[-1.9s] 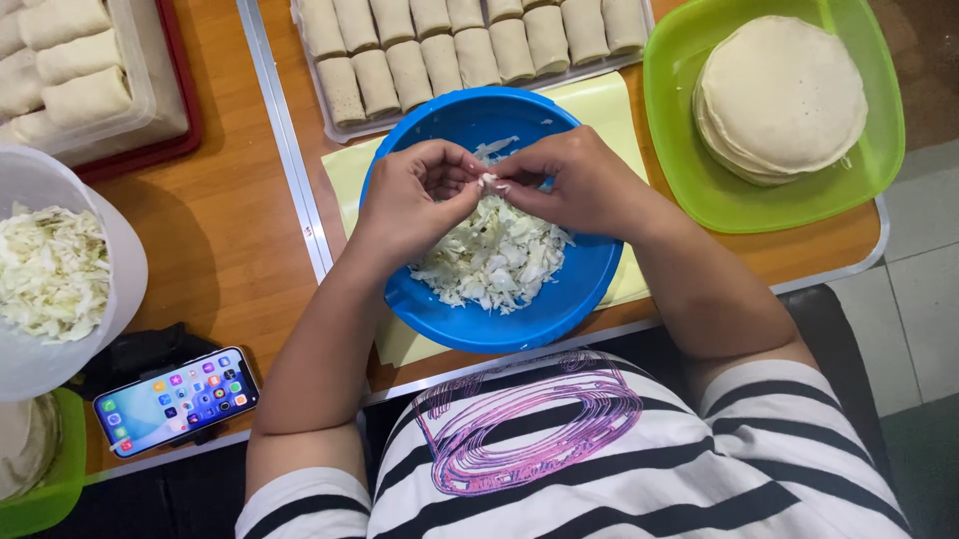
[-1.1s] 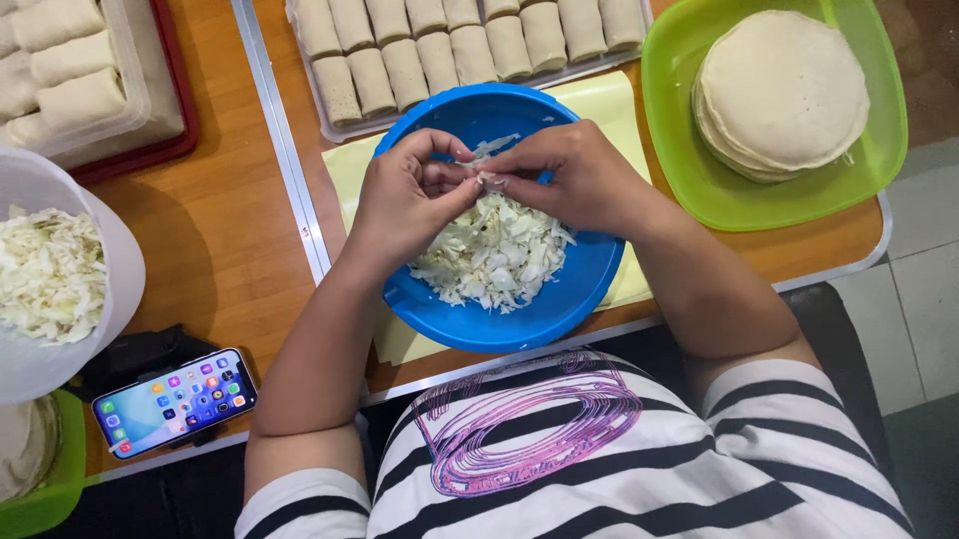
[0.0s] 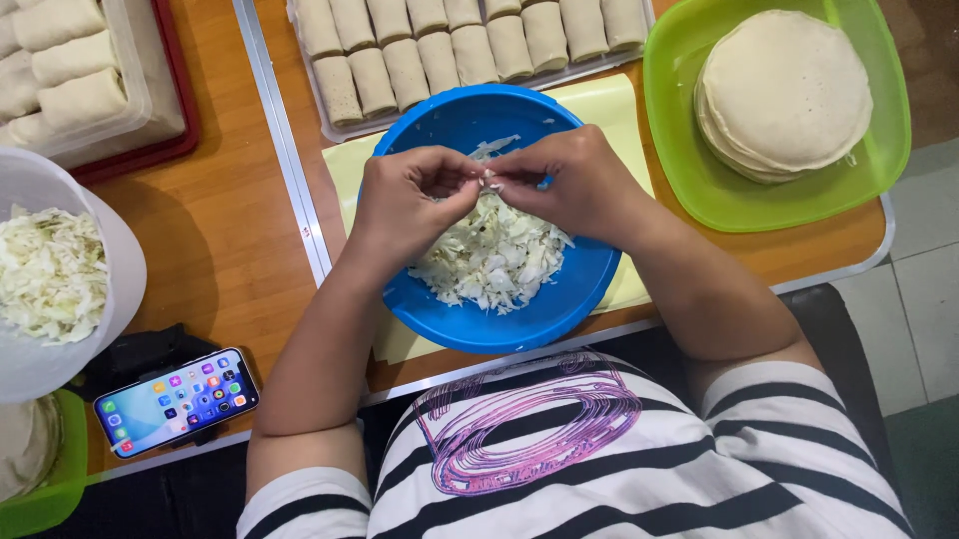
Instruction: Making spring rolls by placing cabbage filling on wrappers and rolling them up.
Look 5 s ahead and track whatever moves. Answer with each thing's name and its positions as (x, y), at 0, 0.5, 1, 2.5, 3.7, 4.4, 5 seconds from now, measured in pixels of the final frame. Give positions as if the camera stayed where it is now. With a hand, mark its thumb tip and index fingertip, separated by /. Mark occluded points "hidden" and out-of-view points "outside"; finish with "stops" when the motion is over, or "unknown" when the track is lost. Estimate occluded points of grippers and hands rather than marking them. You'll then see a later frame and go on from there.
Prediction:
shredded cabbage handful: (487, 180) (490, 197) (490, 187) (493, 181) (491, 224) stops
left hand: (476, 182)/(479, 173) (485, 197)/(479, 182) (475, 188)/(480, 165) (473, 194)/(487, 160) (480, 230)/(490, 200) (474, 216)/(482, 202) (473, 255)/(479, 176)
right hand: (499, 190)/(488, 164) (500, 199)/(494, 181) (499, 199)/(498, 185) (499, 193)/(502, 149) (502, 240)/(489, 197) (507, 228)/(503, 214) (517, 254)/(493, 181)

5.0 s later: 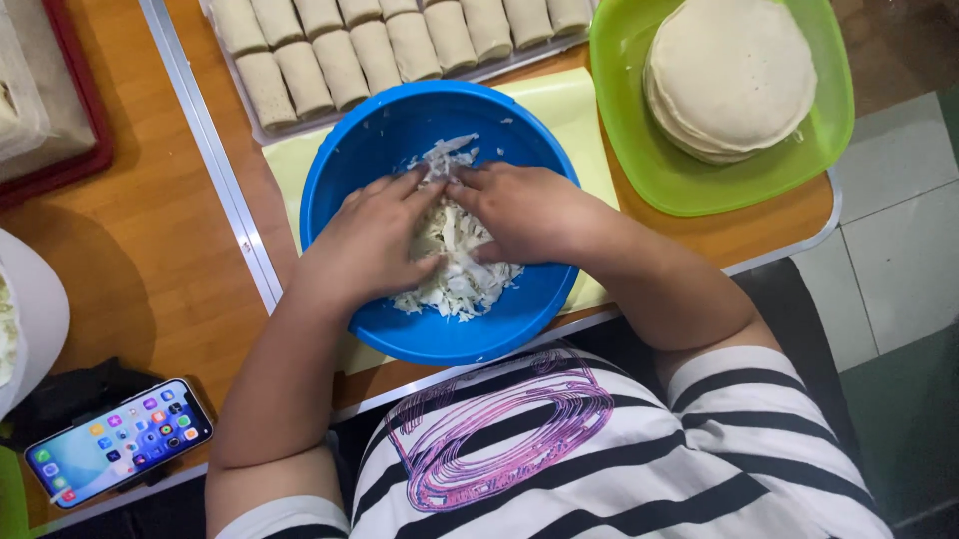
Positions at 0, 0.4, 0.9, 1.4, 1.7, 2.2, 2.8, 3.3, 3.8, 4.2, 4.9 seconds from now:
shredded cabbage handful: (450, 228) (444, 228) (440, 184) (434, 199) (440, 205) (438, 205) (445, 196) (448, 202) (447, 218) (441, 194) (446, 207)
left hand: (436, 261)/(437, 180) (428, 249)/(432, 218) (418, 193)/(417, 178) (419, 211)/(417, 178) (411, 198)/(430, 163) (407, 211)/(432, 178) (427, 209)/(433, 194) (418, 202)/(427, 175) (422, 240)/(432, 215) (402, 202)/(425, 138) (414, 212)/(435, 175)
right hand: (482, 256)/(452, 184) (490, 223)/(469, 213) (457, 201)/(448, 167) (466, 211)/(434, 171) (478, 199)/(445, 182) (483, 206)/(443, 185) (487, 200)/(463, 181) (468, 231)/(442, 173) (485, 224)/(460, 206) (474, 199)/(445, 174) (491, 202)/(455, 184)

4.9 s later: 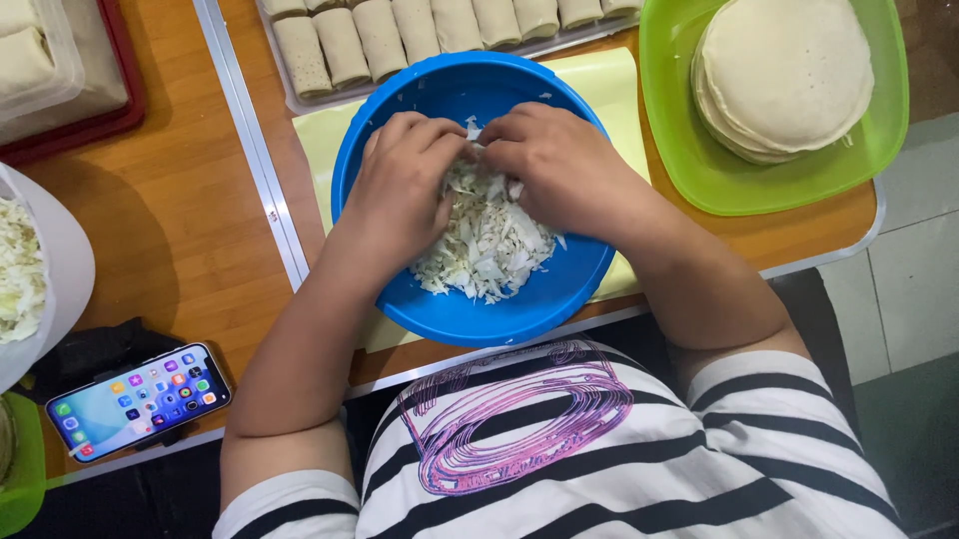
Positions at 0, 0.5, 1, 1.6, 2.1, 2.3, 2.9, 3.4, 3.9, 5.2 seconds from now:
shredded cabbage handful: (475, 186) (479, 200) (485, 197) (484, 197) (481, 187) (479, 180) (477, 173) (474, 181) (483, 207) (483, 176)
left hand: (442, 189)/(468, 151) (453, 210)/(474, 185) (457, 217)/(477, 189) (471, 213)/(469, 193) (469, 199)/(473, 164) (468, 186)/(469, 167) (471, 174)/(470, 163) (462, 163)/(450, 158) (472, 239)/(466, 164) (451, 193)/(479, 168)
right hand: (522, 184)/(486, 163) (502, 209)/(490, 186) (519, 177)/(491, 163) (505, 203)/(489, 183) (486, 175)/(487, 159) (488, 175)/(486, 159) (473, 202)/(489, 163) (489, 165)/(498, 151) (510, 253)/(478, 161) (514, 173)/(465, 123)

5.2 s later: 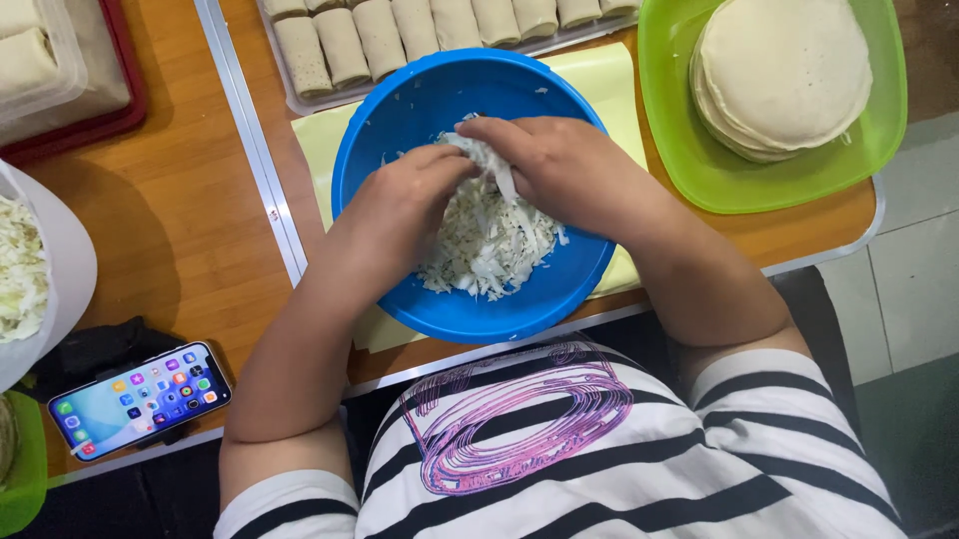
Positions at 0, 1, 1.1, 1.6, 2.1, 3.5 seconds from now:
shredded cabbage handful: (484, 177) (480, 178) (479, 193) (479, 204) (477, 199) (487, 155)
left hand: (452, 193)/(480, 168) (440, 204)/(467, 172) (421, 197)/(461, 161) (438, 226)/(458, 213) (461, 218)/(460, 210) (426, 173)/(343, 107)
right hand: (515, 173)/(466, 124) (511, 163)/(471, 125) (522, 164)/(468, 130) (505, 181)/(477, 171) (489, 185)/(487, 168) (562, 160)/(562, 128)

